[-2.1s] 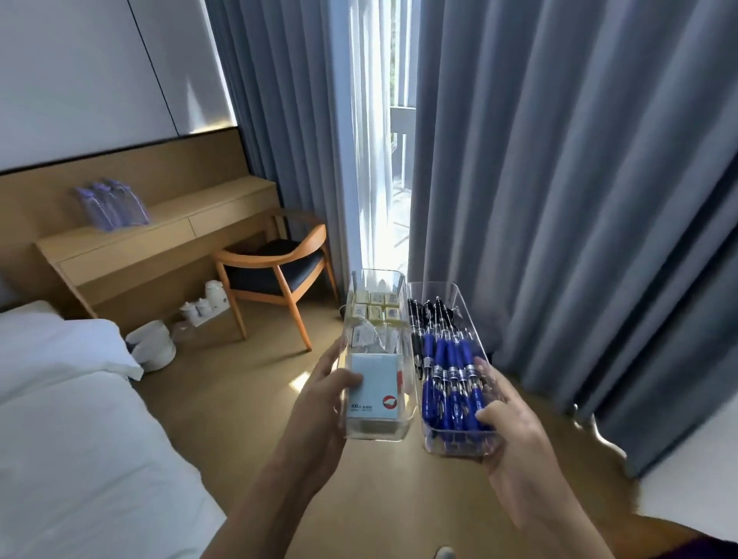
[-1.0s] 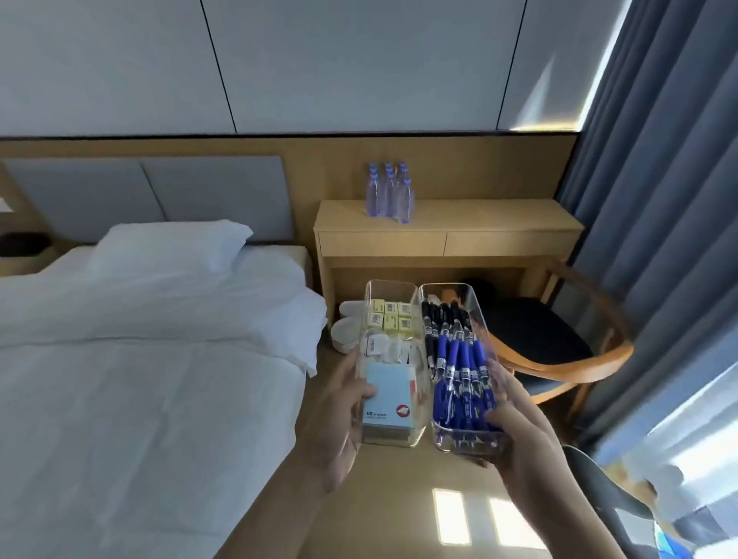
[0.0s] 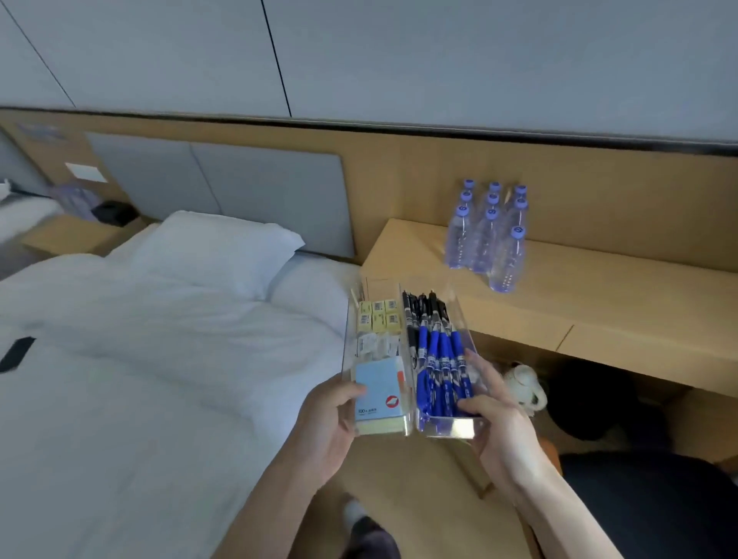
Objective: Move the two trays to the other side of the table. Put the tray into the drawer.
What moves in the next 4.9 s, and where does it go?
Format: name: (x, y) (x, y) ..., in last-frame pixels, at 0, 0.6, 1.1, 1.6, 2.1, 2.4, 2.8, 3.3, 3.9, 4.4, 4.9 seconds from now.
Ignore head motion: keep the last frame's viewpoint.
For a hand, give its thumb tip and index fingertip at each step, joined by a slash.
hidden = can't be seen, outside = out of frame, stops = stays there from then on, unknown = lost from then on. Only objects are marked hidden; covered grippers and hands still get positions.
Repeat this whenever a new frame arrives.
clear tray of blue and black pens: (438, 360) (420, 273) (418, 261) (415, 245) (419, 241) stops
clear tray of erasers and sticky notes: (379, 356) (385, 269) (387, 255) (383, 248) (393, 232) (394, 239) stops
wooden desk drawer: (484, 316) hidden hidden hidden hidden hidden hidden hidden (462, 303) (458, 314) (460, 321)
left hand: (369, 394)/(383, 378) (375, 283)/(378, 270) (383, 265)/(380, 255) (376, 253)/(373, 247) (380, 243)/(388, 222) (378, 246)/(386, 233) (371, 250)/(374, 247) (356, 271)/(371, 260) (357, 280)/(375, 259) (377, 298)/(375, 267) (381, 311)/(375, 267)
right hand: (461, 407)/(452, 353) (430, 303)/(432, 272) (429, 289)/(429, 265) (418, 268)/(424, 254) (422, 261)/(423, 254) (430, 286)/(430, 282) (423, 318)/(417, 316) (440, 307)/(433, 306) (441, 319)/(428, 319) (398, 328)/(393, 337) (421, 329)/(426, 330)

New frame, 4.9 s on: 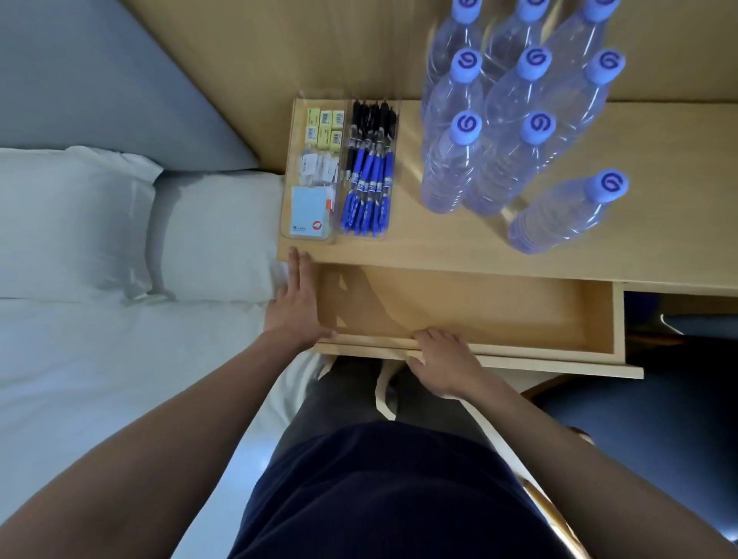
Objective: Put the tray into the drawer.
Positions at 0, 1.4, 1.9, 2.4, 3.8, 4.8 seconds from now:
clear tray of blue and black pens: (369, 168) (385, 208) (390, 309) (386, 330) (371, 330) (371, 330)
clear tray of erasers and sticky notes: (317, 172) (317, 172) (317, 172) (317, 172) (323, 191) (401, 270)
wooden desk drawer: (467, 323) (451, 335) stops
left hand: (338, 333)/(302, 251) (330, 330)/(301, 250) (286, 316)/(304, 258) (292, 308)/(303, 259) (317, 256)/(330, 251) (323, 251)/(306, 234)
right hand: (408, 354)/(413, 334) (424, 283)/(418, 275) (463, 309)/(450, 310) (446, 314)/(434, 310) (353, 263)/(370, 238) (430, 318)/(454, 268)

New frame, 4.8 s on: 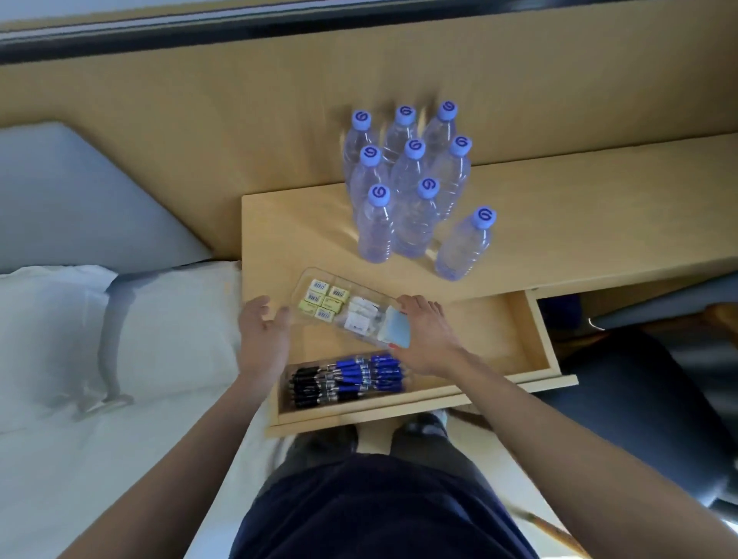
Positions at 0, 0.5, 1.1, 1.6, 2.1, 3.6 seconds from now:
clear tray of erasers and sticky notes: (356, 313) (469, 348) (469, 351) (463, 358) (463, 361) (448, 305)
wooden desk drawer: (415, 369) (415, 369) (415, 369) (415, 369) (415, 369) (401, 326)
left hand: (286, 308)/(269, 298) (416, 361)/(412, 351) (436, 390)/(427, 376) (425, 414)/(415, 380) (410, 413)/(408, 385) (362, 338)/(363, 351)
right hand: (389, 347)/(400, 302) (525, 367)/(504, 317) (520, 349)/(489, 315) (515, 368)/(488, 326) (485, 371)/(482, 329) (411, 342)/(407, 345)

